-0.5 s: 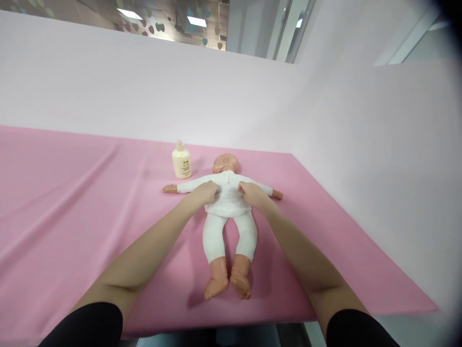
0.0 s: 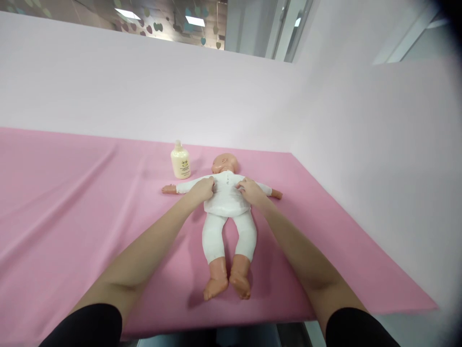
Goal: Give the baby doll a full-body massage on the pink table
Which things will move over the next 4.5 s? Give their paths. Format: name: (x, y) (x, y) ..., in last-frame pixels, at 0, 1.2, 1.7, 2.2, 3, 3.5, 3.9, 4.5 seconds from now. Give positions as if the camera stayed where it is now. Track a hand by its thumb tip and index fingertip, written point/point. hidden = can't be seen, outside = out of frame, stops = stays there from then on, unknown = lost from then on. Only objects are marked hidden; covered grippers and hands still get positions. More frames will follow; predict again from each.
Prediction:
left hand: (209, 192)/(214, 188) (216, 200)/(218, 198) unknown

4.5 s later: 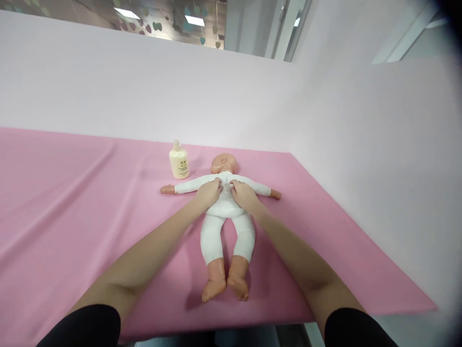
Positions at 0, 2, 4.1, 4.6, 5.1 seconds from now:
left hand: (221, 188)/(220, 184) (226, 199)/(227, 198) unknown
right hand: (233, 188)/(230, 184) (227, 194)/(224, 194) (229, 184)/(227, 185) (232, 189)/(232, 185) (242, 187)/(241, 188)

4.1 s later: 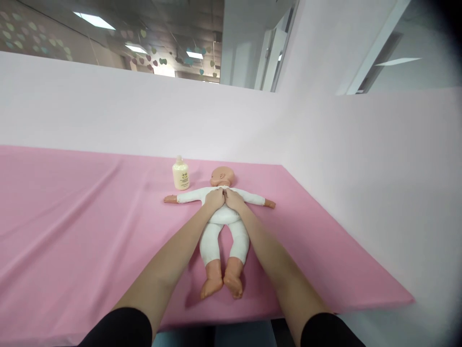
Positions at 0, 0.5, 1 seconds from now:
right hand: (225, 193)/(225, 194) (228, 198)/(229, 194) (238, 196)/(237, 197)

